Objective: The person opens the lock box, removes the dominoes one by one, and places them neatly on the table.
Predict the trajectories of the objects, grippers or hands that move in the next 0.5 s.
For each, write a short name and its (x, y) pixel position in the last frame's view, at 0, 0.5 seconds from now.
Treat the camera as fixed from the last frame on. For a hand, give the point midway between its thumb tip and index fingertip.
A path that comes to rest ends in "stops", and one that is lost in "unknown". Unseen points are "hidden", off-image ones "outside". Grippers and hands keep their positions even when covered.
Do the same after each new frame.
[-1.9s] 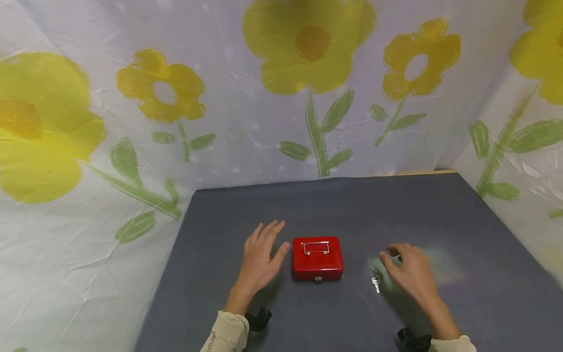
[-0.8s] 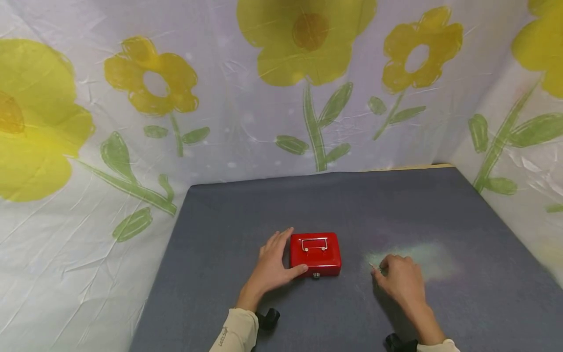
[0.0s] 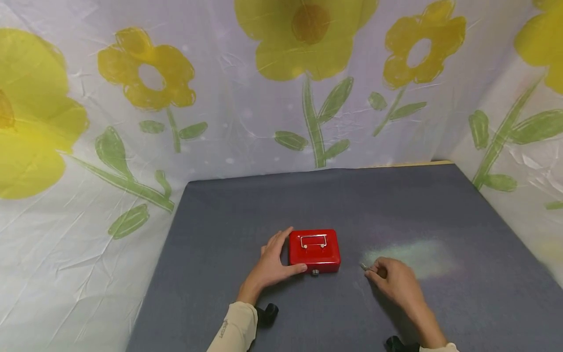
small silver keys on a ring: (366, 268) (349, 265)
right hand: (364, 274) (345, 267)

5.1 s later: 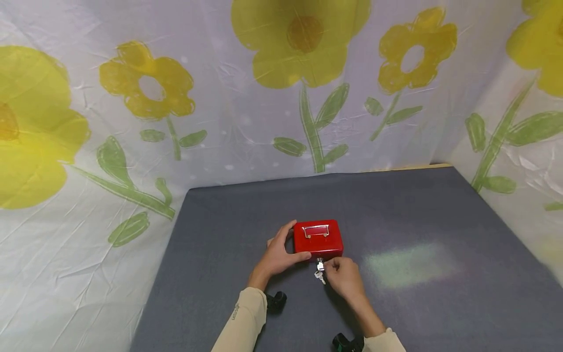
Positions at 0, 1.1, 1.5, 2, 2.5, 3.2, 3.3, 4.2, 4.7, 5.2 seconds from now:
left hand: (298, 237) (297, 238) (297, 239) (298, 240) (298, 239) (297, 233) (297, 232) (295, 227) (294, 223) (293, 210)
right hand: (321, 267) (327, 238) (326, 241) (326, 241) (325, 240) (325, 236) (326, 235) (325, 233) (324, 225) (322, 208)

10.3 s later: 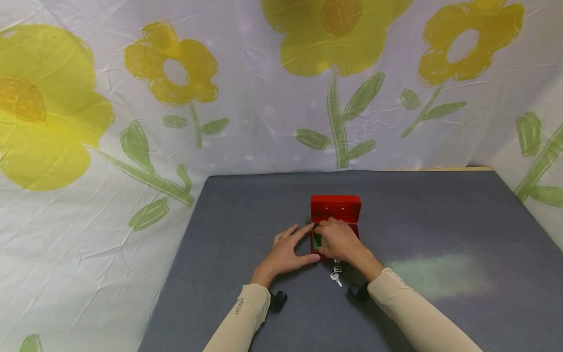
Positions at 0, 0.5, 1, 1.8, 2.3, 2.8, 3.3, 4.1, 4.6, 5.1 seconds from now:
green domino: (318, 240) (326, 237) (363, 234) (380, 248) stops
white domino: (325, 243) (325, 243) (325, 243) (325, 243) (325, 243) (325, 243) (326, 244) (330, 239) (366, 236) (390, 246)
right hand: (310, 241) (319, 237) (355, 236) (371, 247) (354, 238) (324, 243) (317, 244) (320, 239) (356, 237) (379, 248)

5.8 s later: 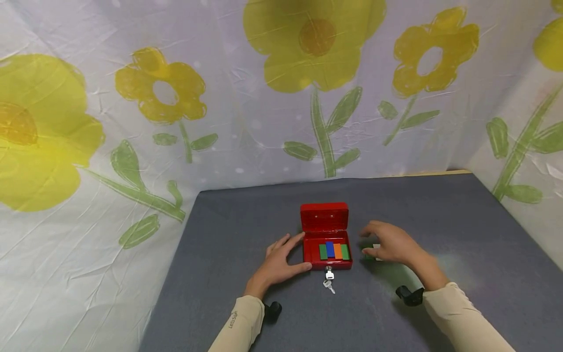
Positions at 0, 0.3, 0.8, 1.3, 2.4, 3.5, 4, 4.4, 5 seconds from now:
green domino: (323, 251) (323, 251) (323, 251) (323, 251) (341, 241) (388, 251) stops
right hand: (356, 245) (337, 247) (321, 250) (317, 253) (333, 242) (378, 254) (364, 249) (332, 250) (324, 254)

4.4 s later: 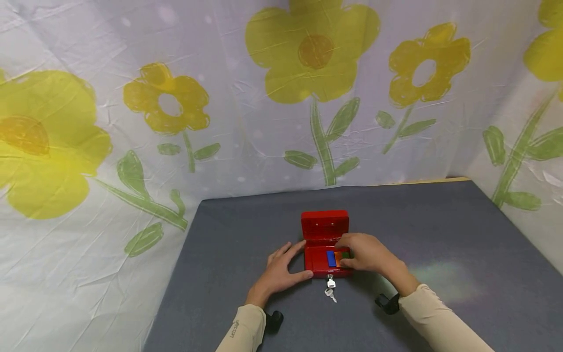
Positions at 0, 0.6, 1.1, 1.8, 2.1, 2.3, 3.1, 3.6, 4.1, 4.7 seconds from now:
blue domino: (332, 258) (331, 258) (330, 255) (378, 247) (396, 254) stops
right hand: (333, 257) (325, 260) (322, 258) (368, 248) (385, 254) (389, 257) (380, 252) (337, 255) (332, 260) (331, 255)

